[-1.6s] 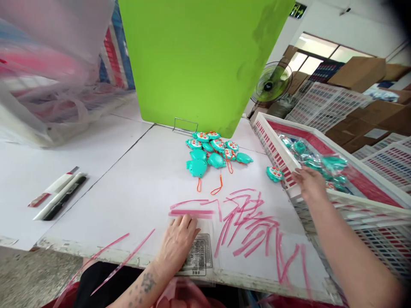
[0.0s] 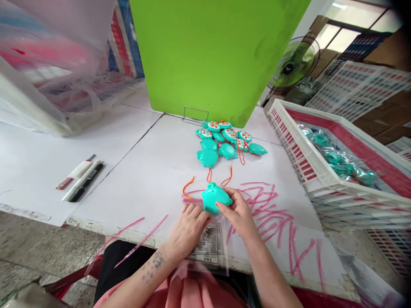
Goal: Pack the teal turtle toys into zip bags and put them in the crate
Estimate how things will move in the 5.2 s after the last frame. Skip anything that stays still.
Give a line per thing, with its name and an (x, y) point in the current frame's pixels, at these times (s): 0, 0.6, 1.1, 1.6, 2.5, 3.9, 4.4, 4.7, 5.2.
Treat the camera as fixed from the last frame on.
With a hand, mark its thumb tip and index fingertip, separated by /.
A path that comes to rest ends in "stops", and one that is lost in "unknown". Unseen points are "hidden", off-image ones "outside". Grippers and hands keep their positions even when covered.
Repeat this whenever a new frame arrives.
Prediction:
teal turtle toy: (216, 198) (205, 219) (205, 231) (208, 231) (204, 236) (209, 235) (208, 235) (209, 235) (206, 232)
clear zip bag: (207, 235) (207, 235) (207, 228) (208, 227) (205, 232) (209, 231) (207, 231) stops
left hand: (210, 219)/(209, 219) (208, 214)/(205, 215) (199, 205)/(194, 190) (199, 203)/(197, 213) (198, 206)/(203, 203) (200, 209)/(203, 207) (199, 211)/(200, 217) stops
right hand: (219, 202)/(222, 190) (221, 204)/(217, 195) (228, 206)/(225, 196) (223, 207)/(216, 194) (201, 203)/(192, 190) (300, 226)/(303, 210) (245, 219)/(234, 202) (275, 212)/(273, 196) (224, 213)/(220, 210)

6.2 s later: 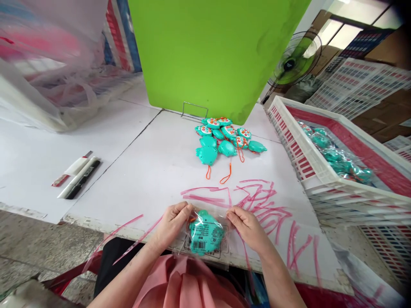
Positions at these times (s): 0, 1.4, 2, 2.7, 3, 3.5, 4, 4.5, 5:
teal turtle toy: (206, 233) (232, 220) (238, 212) hidden hidden hidden hidden hidden hidden
teal turtle toy: (227, 149) (227, 149) (227, 149) (227, 149) (227, 158) (230, 165) (222, 190) (205, 203) (204, 213)
clear zip bag: (207, 232) (232, 222) (238, 213) hidden hidden hidden hidden hidden hidden
left hand: (193, 206)/(188, 221) (205, 214)/(203, 212) (205, 215)/(204, 216) (205, 214)/(205, 215) (206, 213)/(205, 215) (205, 213)/(206, 206) (205, 214)/(206, 215) (206, 214)/(206, 211) (205, 209)/(203, 209)
right hand: (228, 211)/(229, 223) (252, 213)/(254, 222) (261, 203)/(260, 209) (227, 174)/(228, 173) (221, 170)/(221, 169) (229, 160)/(232, 156) (226, 189)/(228, 178) (206, 198)/(202, 191) (222, 201)/(218, 196)

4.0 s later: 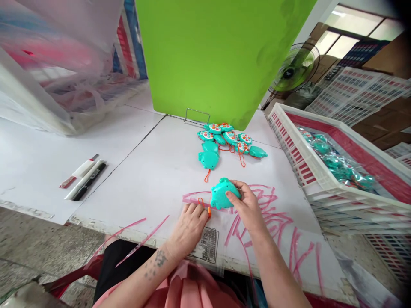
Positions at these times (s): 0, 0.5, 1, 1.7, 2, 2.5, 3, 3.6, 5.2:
teal turtle toy: (224, 194) (208, 206) (206, 217) (207, 236) (210, 237) (207, 241) (210, 233) stops
clear zip bag: (204, 239) (206, 239) (206, 238) (206, 231) (209, 229) (207, 234) (208, 231) (207, 230) (209, 227)
left hand: (207, 218)/(208, 219) (208, 217)/(208, 215) (208, 213)/(205, 213) (196, 205)/(191, 191) (200, 207)/(200, 211) (202, 213)/(206, 216) (197, 207)/(200, 206) (198, 206)/(199, 211) unknown
right hand: (228, 193)/(230, 183) (208, 201)/(205, 195) (224, 205)/(220, 200) (228, 206)/(225, 191) (226, 206)/(225, 192) (205, 209)/(195, 195) (275, 183)/(285, 182) (241, 195)/(241, 188) (236, 208)/(231, 208)

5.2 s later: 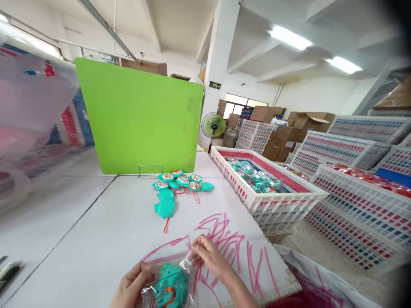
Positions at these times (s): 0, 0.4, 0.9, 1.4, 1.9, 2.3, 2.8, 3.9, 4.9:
teal turtle toy: (165, 208) (165, 208) (165, 208) (165, 208) (165, 208) (165, 208) (165, 208) (171, 231) (160, 255)
clear zip bag: (170, 283) (167, 284) (165, 290) hidden hidden hidden hidden hidden hidden
right hand: (193, 248)/(191, 250) (181, 252)/(186, 259) (177, 253)/(184, 267) (230, 197)/(227, 192) (206, 280)/(208, 269) (222, 275)/(221, 281) (203, 196)/(200, 192) (177, 236)/(172, 217) (158, 237)/(150, 234)

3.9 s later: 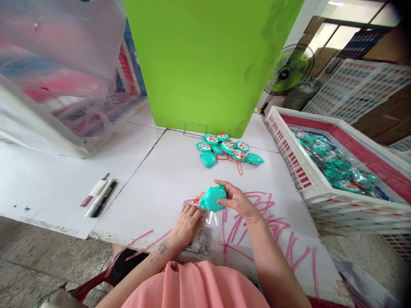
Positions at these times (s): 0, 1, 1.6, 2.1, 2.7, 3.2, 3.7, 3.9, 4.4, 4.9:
teal turtle toy: (214, 198) (202, 214) (204, 211) (204, 214) (204, 214) (204, 233) (205, 229) (202, 230) (202, 230) (201, 226)
clear zip bag: (200, 234) (200, 236) (199, 233) (200, 235) (201, 232) (204, 233) (204, 225) (202, 227) (202, 226) (200, 223)
left hand: (204, 218)/(206, 212) (201, 216)/(202, 215) (201, 215)/(202, 214) (200, 209)/(200, 211) (203, 215)/(202, 215) (193, 205)/(185, 192) (198, 206)/(197, 204) (197, 206)/(198, 202) (197, 206)/(201, 203) (193, 204)/(194, 203)
right hand: (219, 205)/(215, 184) (201, 199)/(193, 193) unknown

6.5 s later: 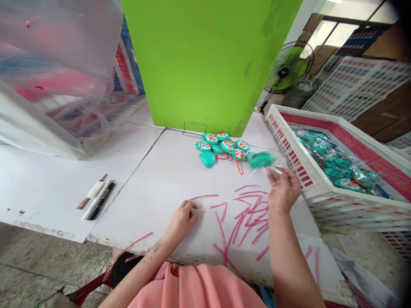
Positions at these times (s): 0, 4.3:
left hand: (198, 213)/(198, 211) outside
right hand: (280, 171)/(278, 167) (118, 257)/(94, 246)

